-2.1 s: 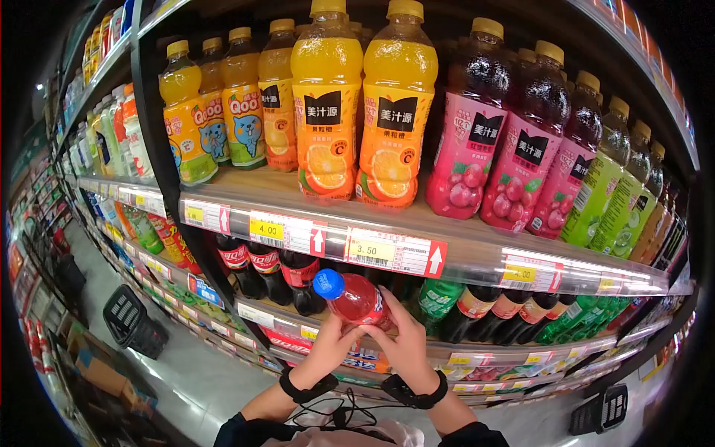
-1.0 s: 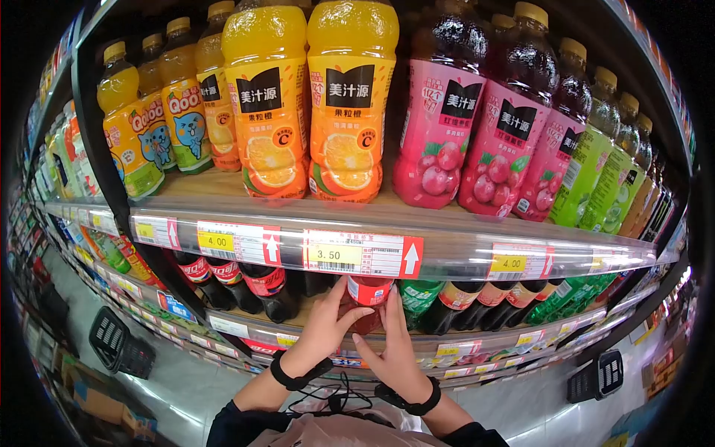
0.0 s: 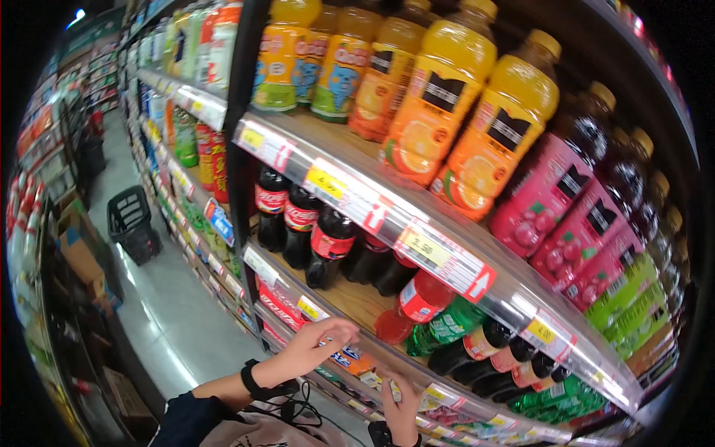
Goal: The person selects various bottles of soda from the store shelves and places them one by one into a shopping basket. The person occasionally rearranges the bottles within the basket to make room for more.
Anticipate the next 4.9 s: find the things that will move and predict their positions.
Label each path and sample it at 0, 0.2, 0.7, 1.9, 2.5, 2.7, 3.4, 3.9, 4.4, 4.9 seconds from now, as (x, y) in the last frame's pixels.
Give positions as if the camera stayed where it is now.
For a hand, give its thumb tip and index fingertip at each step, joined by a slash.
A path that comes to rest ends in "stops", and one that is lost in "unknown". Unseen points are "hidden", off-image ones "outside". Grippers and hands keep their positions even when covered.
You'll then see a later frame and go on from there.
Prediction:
red soda bottle with blue cap: hidden hidden hidden (149, 237) (149, 237) (149, 237) (151, 238) (140, 223) (111, 164) (124, 172)
left hand: (348, 342)/(354, 332) (301, 339)/(311, 332) (124, 270)/(130, 270) (83, 180)/(84, 179) (115, 197)/(118, 201) (131, 220)/(132, 229) (145, 236)/(149, 240) (134, 218)/(138, 222) (108, 158)/(111, 165) (122, 159)/(126, 166)
right hand: (381, 384)/(385, 370) (365, 386)/(364, 379) (187, 311)/(191, 304) (124, 169)/(125, 168) (127, 199)/(129, 201) (135, 214)/(140, 218) (149, 240)/(152, 241) (138, 226)/(141, 228) (110, 160)/(111, 166) (127, 176)/(130, 187)

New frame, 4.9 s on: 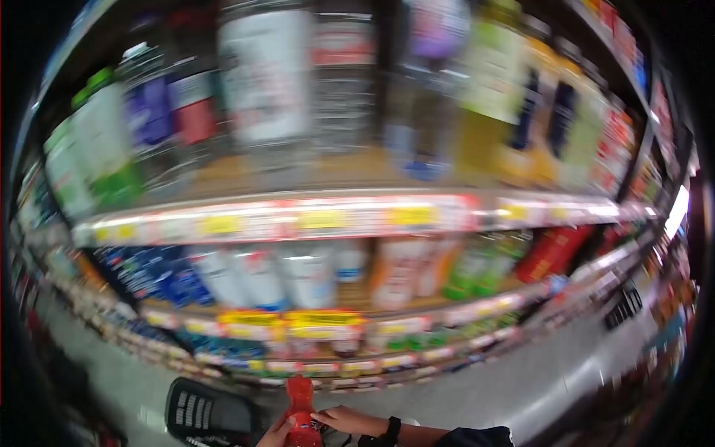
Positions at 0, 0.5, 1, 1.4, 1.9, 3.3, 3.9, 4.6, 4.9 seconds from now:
red soda bottle with blue cap: (302, 422) (506, 383) (602, 330) (626, 292) (616, 253) (608, 232) stops
left hand: (293, 421)/(302, 414) (500, 370)/(500, 378) (597, 324)/(592, 325) (629, 296)/(625, 277) (623, 262)/(616, 245) (618, 258)/(616, 249) (580, 347)/(577, 342) outside outside
right hand: (314, 418)/(320, 421) (517, 388)/(529, 362) (605, 332)/(608, 322) (622, 297)/(623, 284) (618, 258)/(620, 245) (616, 272)/(615, 262) (586, 329)/(582, 326) (486, 370)/(480, 368) (355, 409)/(346, 406)

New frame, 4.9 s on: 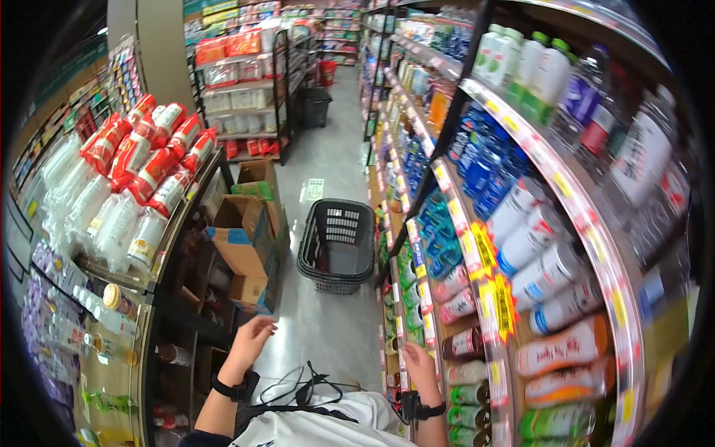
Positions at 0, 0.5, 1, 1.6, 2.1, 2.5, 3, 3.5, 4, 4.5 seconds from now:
red soda bottle with blue cap: hidden (323, 272) (323, 272) (322, 274) (331, 268) (336, 234) (354, 261) outside hidden hidden
left hand: (270, 328)/(274, 324) (290, 219)/(293, 220) (331, 241)/(330, 242) (326, 266)/(328, 272) (340, 261)/(335, 266) (339, 213)/(336, 220) (354, 256)/(362, 256) outside unknown
right hand: (403, 353)/(404, 345) (358, 258)/(360, 256) (341, 241)/(343, 244) (324, 272)/(325, 275) (330, 262)/(327, 264) (335, 224)/(335, 231) (344, 256)/(355, 256) outside unknown

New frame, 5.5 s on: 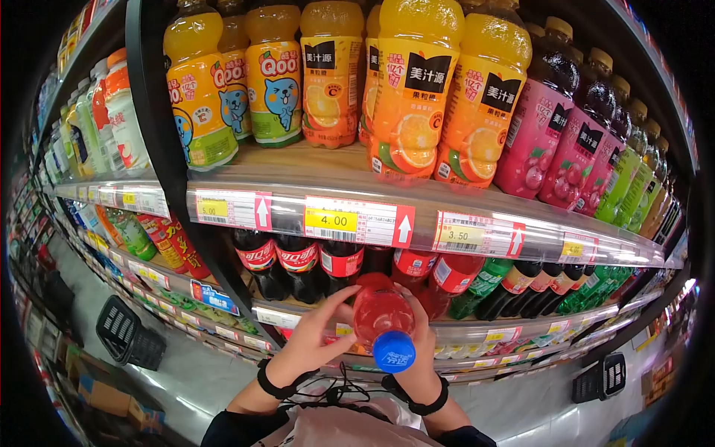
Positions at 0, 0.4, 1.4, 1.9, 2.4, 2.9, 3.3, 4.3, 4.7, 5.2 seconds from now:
red soda bottle with blue cap: (383, 317) (384, 313) (359, 280) (375, 288) (383, 327) (366, 283) (367, 274) (372, 271) (374, 269) (371, 277)
left hand: (353, 334)/(352, 289) (331, 278)/(313, 238) (336, 268)/(309, 215) (333, 273)/(305, 216) (336, 271)/(307, 214) (340, 268)/(307, 217) (339, 266)/(305, 217) (352, 291)/(305, 223) (344, 282)/(309, 229) (341, 284)/(308, 229)
right hand: (372, 333)/(401, 290) (373, 333)/(405, 292) (351, 312)/(389, 263) (360, 320)/(397, 274) (376, 364)/(397, 316) (364, 295)/(392, 254) (360, 287)/(400, 246) (359, 309)/(396, 273) (358, 302)/(387, 276) (362, 307)/(387, 288)

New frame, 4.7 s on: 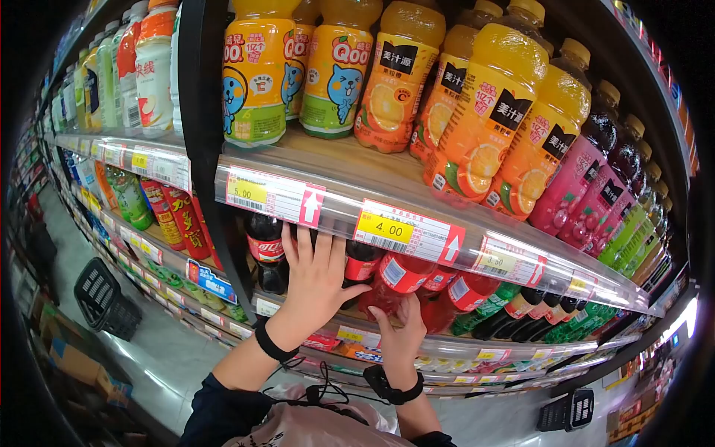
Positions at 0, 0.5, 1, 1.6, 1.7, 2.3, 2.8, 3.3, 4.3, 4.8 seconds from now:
black plastic shopping basket: (106, 299) (106, 299) (106, 299) (106, 299) (106, 299) (106, 299) (106, 299) (106, 299) (112, 309) (130, 324)
left hand: (363, 288)/(340, 229) (359, 290)/(339, 230) (350, 314)/(343, 266) (254, 387)/(248, 372) (220, 391)/(214, 376) (83, 377)/(81, 370) (58, 329)/(58, 329) (66, 303)/(67, 305) (113, 336)/(116, 329) (140, 358)/(145, 357)
right hand: (370, 308)/(403, 287) (374, 314)/(402, 299) (381, 313)/(398, 296) (326, 402)/(324, 383) (309, 403)/(304, 388) (143, 373)/(142, 362) (94, 300)/(96, 293) (90, 289)/(93, 288) (116, 327)/(117, 319) (144, 343)/(149, 344)

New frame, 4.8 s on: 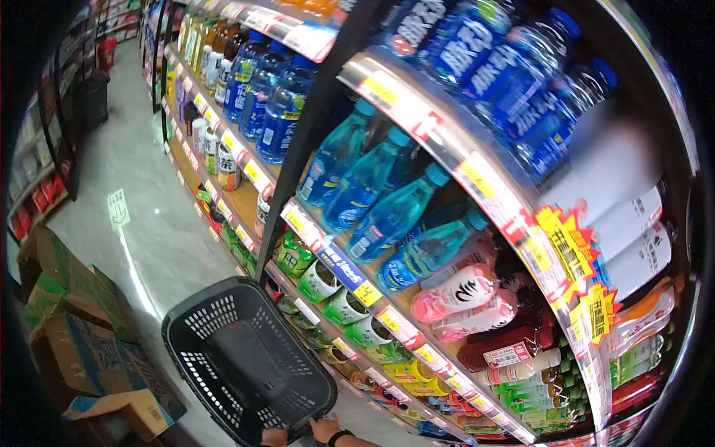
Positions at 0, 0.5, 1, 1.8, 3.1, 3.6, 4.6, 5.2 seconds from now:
black plastic shopping basket: (248, 363) (260, 375) (276, 390) stops
green tea bottle with green cap: (637, 352) (637, 352) (637, 352) (637, 352) (636, 354) (635, 357) (635, 412) outside

